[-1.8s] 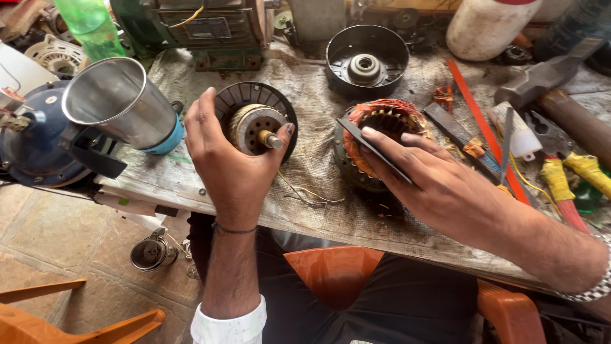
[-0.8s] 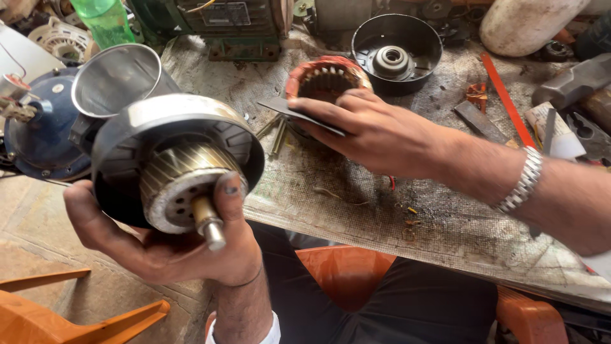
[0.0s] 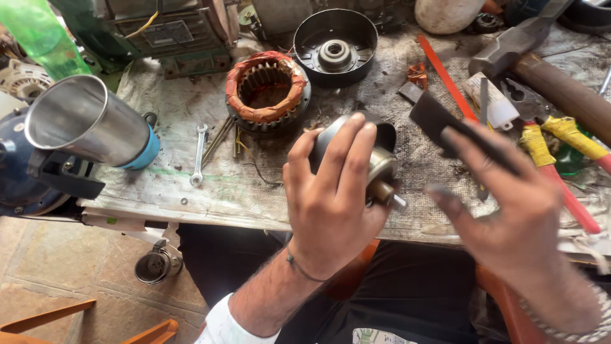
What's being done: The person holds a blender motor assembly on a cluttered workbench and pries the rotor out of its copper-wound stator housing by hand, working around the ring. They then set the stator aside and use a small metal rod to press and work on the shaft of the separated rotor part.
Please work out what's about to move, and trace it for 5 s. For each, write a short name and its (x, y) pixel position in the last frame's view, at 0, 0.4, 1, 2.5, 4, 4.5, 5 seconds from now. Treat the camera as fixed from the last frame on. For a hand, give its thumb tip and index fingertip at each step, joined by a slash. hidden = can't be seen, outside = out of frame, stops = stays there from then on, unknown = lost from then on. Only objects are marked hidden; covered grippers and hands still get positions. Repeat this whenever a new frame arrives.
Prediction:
dark sandpaper piece: (456, 131) (432, 132) stops
left hand: (383, 177)/(366, 130) (370, 224)/(377, 120) (364, 239)/(365, 112) (366, 242)/(343, 123) (372, 237)/(341, 126) (375, 237)/(342, 125) (375, 236)/(346, 130)
right hand: (419, 188)/(450, 126) (398, 212)/(424, 136) (409, 225)/(420, 139) (387, 222)/(419, 116) (409, 211)/(408, 166) (418, 182)/(423, 165) (434, 171)/(453, 194)

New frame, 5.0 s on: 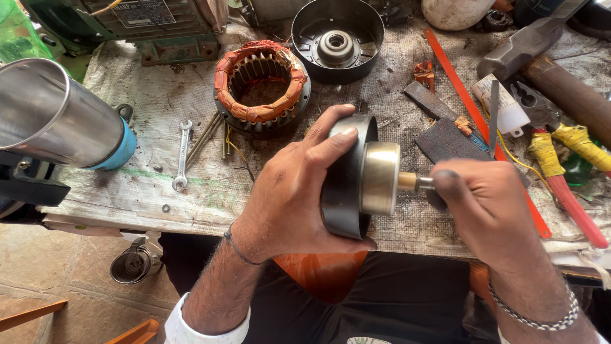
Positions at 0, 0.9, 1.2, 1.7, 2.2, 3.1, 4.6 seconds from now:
rotor with shaft and black end cover: (361, 177) (379, 186) (380, 187) (380, 185) (381, 182) (410, 174) (407, 178)
left hand: (373, 243)/(351, 134) (388, 243)/(381, 144) (381, 238)/(385, 147) (374, 243)/(369, 137) (366, 249)/(365, 139) (345, 199)/(346, 147) (349, 190)/(343, 176)
right hand: (433, 174)/(449, 197) (390, 235)/(393, 138) (379, 227)/(392, 149) (404, 232)/(406, 146) (398, 223)/(416, 145) (405, 222)/(413, 142) (401, 226)/(412, 140)

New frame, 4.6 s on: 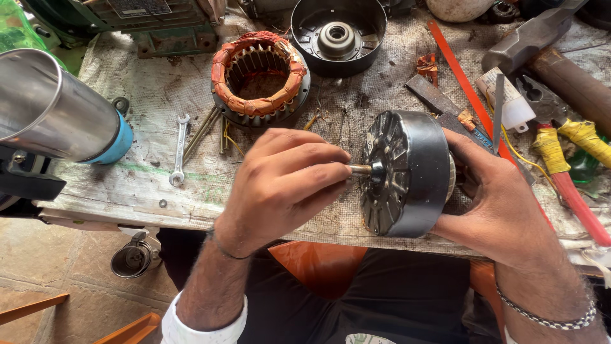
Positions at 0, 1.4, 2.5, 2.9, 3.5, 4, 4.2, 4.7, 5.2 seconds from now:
left hand: (349, 186)/(343, 172) (337, 186)/(341, 168) (341, 186)/(341, 169) (337, 181)/(340, 166) (332, 181)/(325, 169) (344, 185)/(326, 171) (340, 186)/(328, 172) (347, 179)/(327, 172) (335, 181)/(325, 174)
right hand: (402, 222)/(414, 135) (402, 230)/(411, 137) (407, 212)/(414, 129) (412, 207)/(419, 129) (412, 217)/(421, 131) (409, 208)/(436, 146) (402, 205)/(436, 149) (395, 209)/(435, 150) (394, 208)/(432, 153)

